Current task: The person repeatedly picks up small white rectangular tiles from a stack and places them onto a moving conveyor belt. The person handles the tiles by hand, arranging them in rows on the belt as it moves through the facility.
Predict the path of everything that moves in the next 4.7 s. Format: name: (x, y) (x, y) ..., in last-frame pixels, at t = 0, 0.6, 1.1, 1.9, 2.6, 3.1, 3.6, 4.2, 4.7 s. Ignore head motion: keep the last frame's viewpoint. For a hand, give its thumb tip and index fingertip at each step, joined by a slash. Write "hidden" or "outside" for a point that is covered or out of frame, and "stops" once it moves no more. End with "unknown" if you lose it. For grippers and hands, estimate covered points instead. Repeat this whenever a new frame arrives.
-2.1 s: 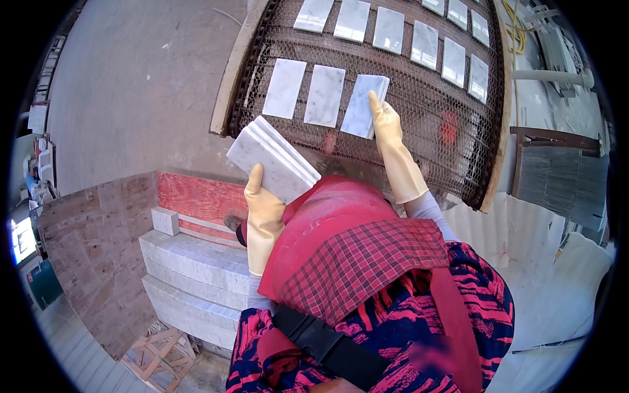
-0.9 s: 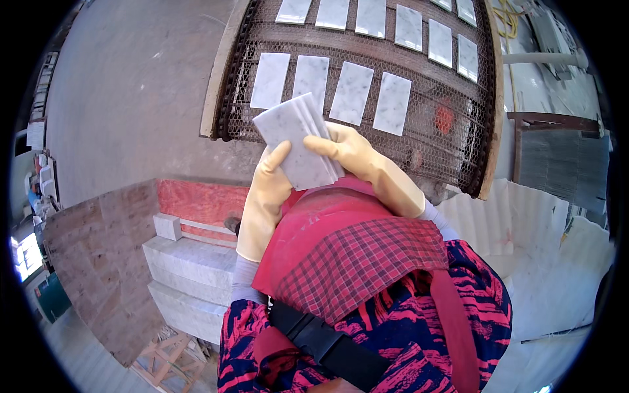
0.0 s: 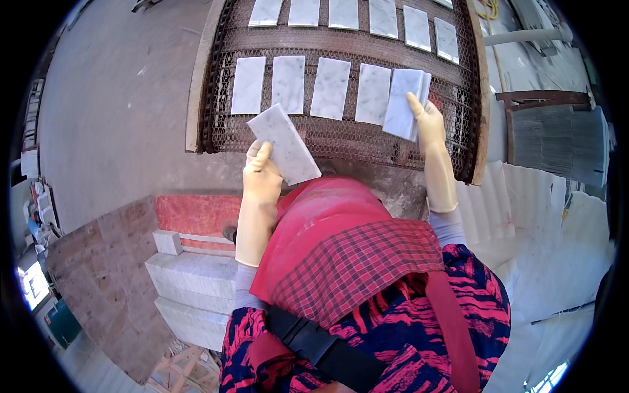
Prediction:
white marble tile: (284, 144) (288, 148) (288, 146) (256, 174) (244, 180) (252, 175) (250, 180) (245, 165) (244, 163)
white marble tile: (288, 84) (288, 84) (288, 84) (285, 81) (281, 82) (292, 66) (281, 79) stops
white marble tile: (417, 102) (437, 106) (443, 111) stops
left hand: (271, 144)/(270, 137) (271, 149)/(270, 141) (272, 148)/(271, 139) (245, 175)/(241, 169) (233, 181)/(230, 174) (239, 177)/(238, 169) (241, 176)/(244, 165) (238, 183)/(250, 170) (230, 181)/(236, 168)
right hand: (408, 94)/(405, 100) (437, 97)/(436, 105) (445, 106)/(448, 106) (286, 68)/(289, 44) (281, 79)/(280, 55) (275, 102)/(274, 86) (269, 183)/(282, 187) (260, 175)/(265, 183) (262, 180)/(264, 184)

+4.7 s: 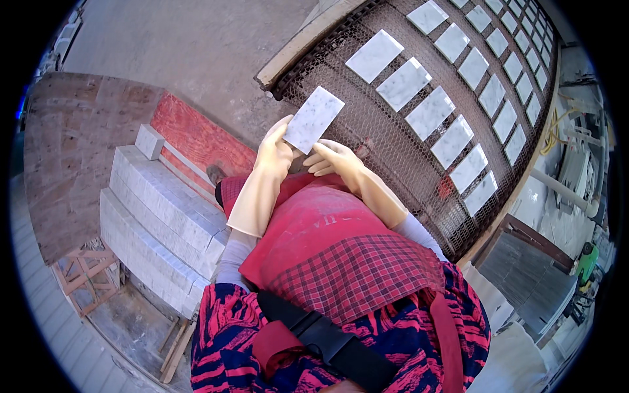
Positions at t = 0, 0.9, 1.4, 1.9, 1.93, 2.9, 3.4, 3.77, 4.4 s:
white marble tile: (313, 119) (317, 114) (321, 113) (320, 114) (321, 114) (323, 109) (323, 108) (327, 104) (327, 104)
left hand: (283, 124)/(293, 117) (289, 114)/(297, 115) (290, 113)/(300, 113) (289, 114)/(296, 115) (288, 114)/(295, 115) (297, 115)/(295, 114) (299, 126)/(293, 119) (282, 138)/(278, 129) (220, 173)/(221, 168)
right hand: (316, 145)/(309, 149) (328, 155)/(319, 155) (328, 158)/(319, 158) (327, 150)/(319, 150) (327, 147)/(319, 147) (327, 118)/(322, 129) (335, 134)/(328, 135) (310, 153)/(303, 154) (208, 160)/(213, 163)

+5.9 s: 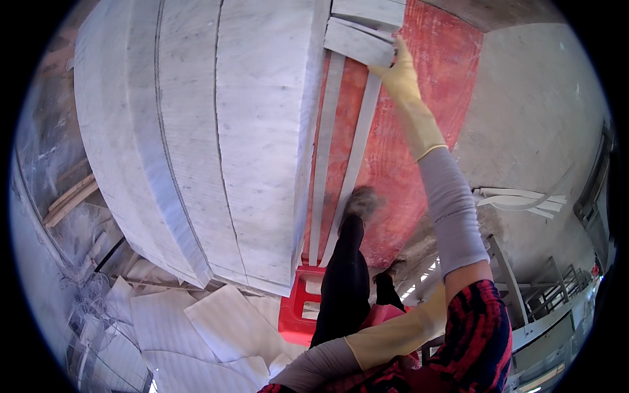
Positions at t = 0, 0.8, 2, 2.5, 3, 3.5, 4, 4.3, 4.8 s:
stack of white marble tiles: (360, 43) (353, 59) (428, 374) outside (433, 390) outside outside stops
white marble tile: hidden hidden hidden hidden (441, 387) (460, 363) stops
left hand: (467, 305)/(464, 299) (451, 310)/(449, 305) (427, 380)/(431, 357) outside/(441, 385) outside/(440, 383) outside/(440, 388) outside/(438, 387) outside/(440, 384) outside/(440, 382)
right hand: (371, 65)/(398, 35) (364, 87)/(364, 40) (424, 386)/(451, 361) outside/(438, 390) outside/(444, 387) (462, 371)/(462, 363) (451, 375)/(451, 368) (449, 373)/(448, 364) (435, 375)/(433, 368)

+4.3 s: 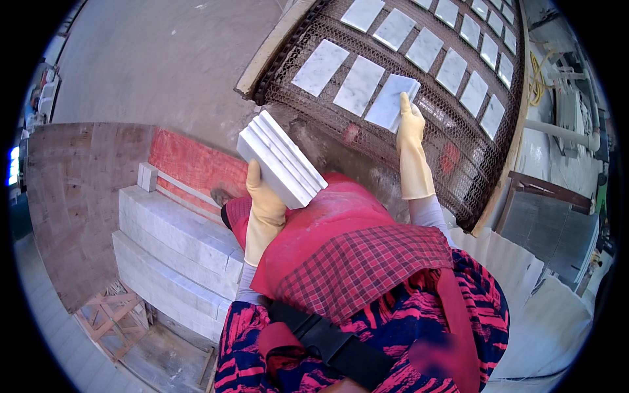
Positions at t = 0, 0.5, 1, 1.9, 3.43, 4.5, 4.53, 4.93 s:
white marble tile: (319, 68) (319, 68) (319, 68) (329, 60) stops
stack of white marble tiles: (281, 160) (286, 157) (282, 161) (271, 169) (313, 151) stops
white marble tile: hidden hidden hidden hidden (454, 148) (466, 160) stops
left hand: (241, 163)/(278, 141) (245, 158)/(282, 140) (243, 163)/(278, 146) (237, 172)/(265, 154) (297, 137)/(312, 135) (299, 142)/(312, 138) stops
right hand: (404, 95)/(397, 101) (431, 122)/(425, 125) (375, 99)/(387, 82) (317, 87)/(309, 66) (449, 141)/(441, 148) (461, 153)/(470, 153) (455, 151)/(466, 148) (404, 144)/(418, 121)

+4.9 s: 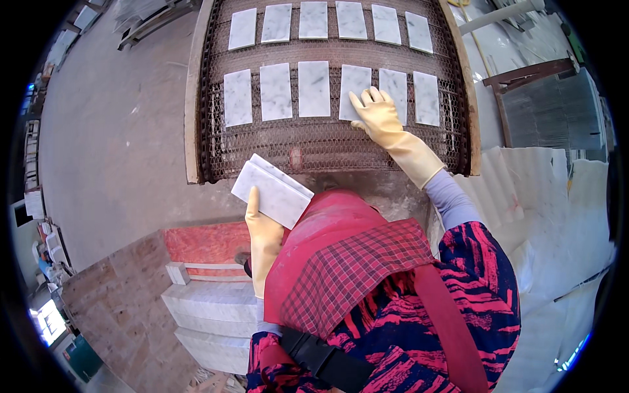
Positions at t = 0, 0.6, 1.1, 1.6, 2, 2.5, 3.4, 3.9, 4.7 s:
stack of white marble tiles: (272, 191) (277, 193) (276, 193) (274, 196) (270, 198) (261, 217) (258, 208) (257, 194) (251, 189)
white marble tile: hidden hidden hidden hidden hidden hidden (275, 187) (270, 174) (256, 170)
left hand: (253, 190)/(267, 178) (256, 190)/(270, 179) (257, 192)/(270, 181) (255, 193)/(267, 181) (251, 199)/(266, 184) (250, 208)/(281, 176) (285, 214)/(279, 192) (265, 197)/(269, 188) (247, 194)/(253, 181)
right hand: (357, 123)/(354, 94) (364, 121)/(359, 94) (383, 119)/(379, 94) (412, 105)/(431, 92) (412, 104)/(431, 91) (297, 199)/(291, 191) (286, 179)/(282, 179) (275, 170)/(275, 164) (274, 159)/(274, 155)

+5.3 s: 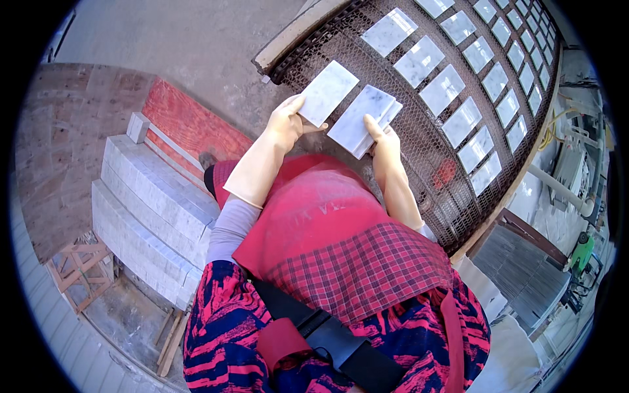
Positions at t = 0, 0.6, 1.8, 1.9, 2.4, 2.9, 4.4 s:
stack of white marble tiles: (365, 121) (361, 122) (385, 144) (386, 148) (389, 148) (389, 148) hidden
left hand: (303, 95)/(317, 94) (301, 92)/(301, 92) (356, 148)/(355, 123) (357, 148)/(356, 123) (353, 148)/(353, 127) (343, 158)/(347, 144) (239, 257)/(243, 271)
right hand: (366, 117)/(363, 117) (363, 120)/(360, 121) (385, 140)/(382, 141) (388, 144)/(385, 145) (406, 157)/(401, 155) (366, 152)/(367, 139) (259, 154)/(254, 147)

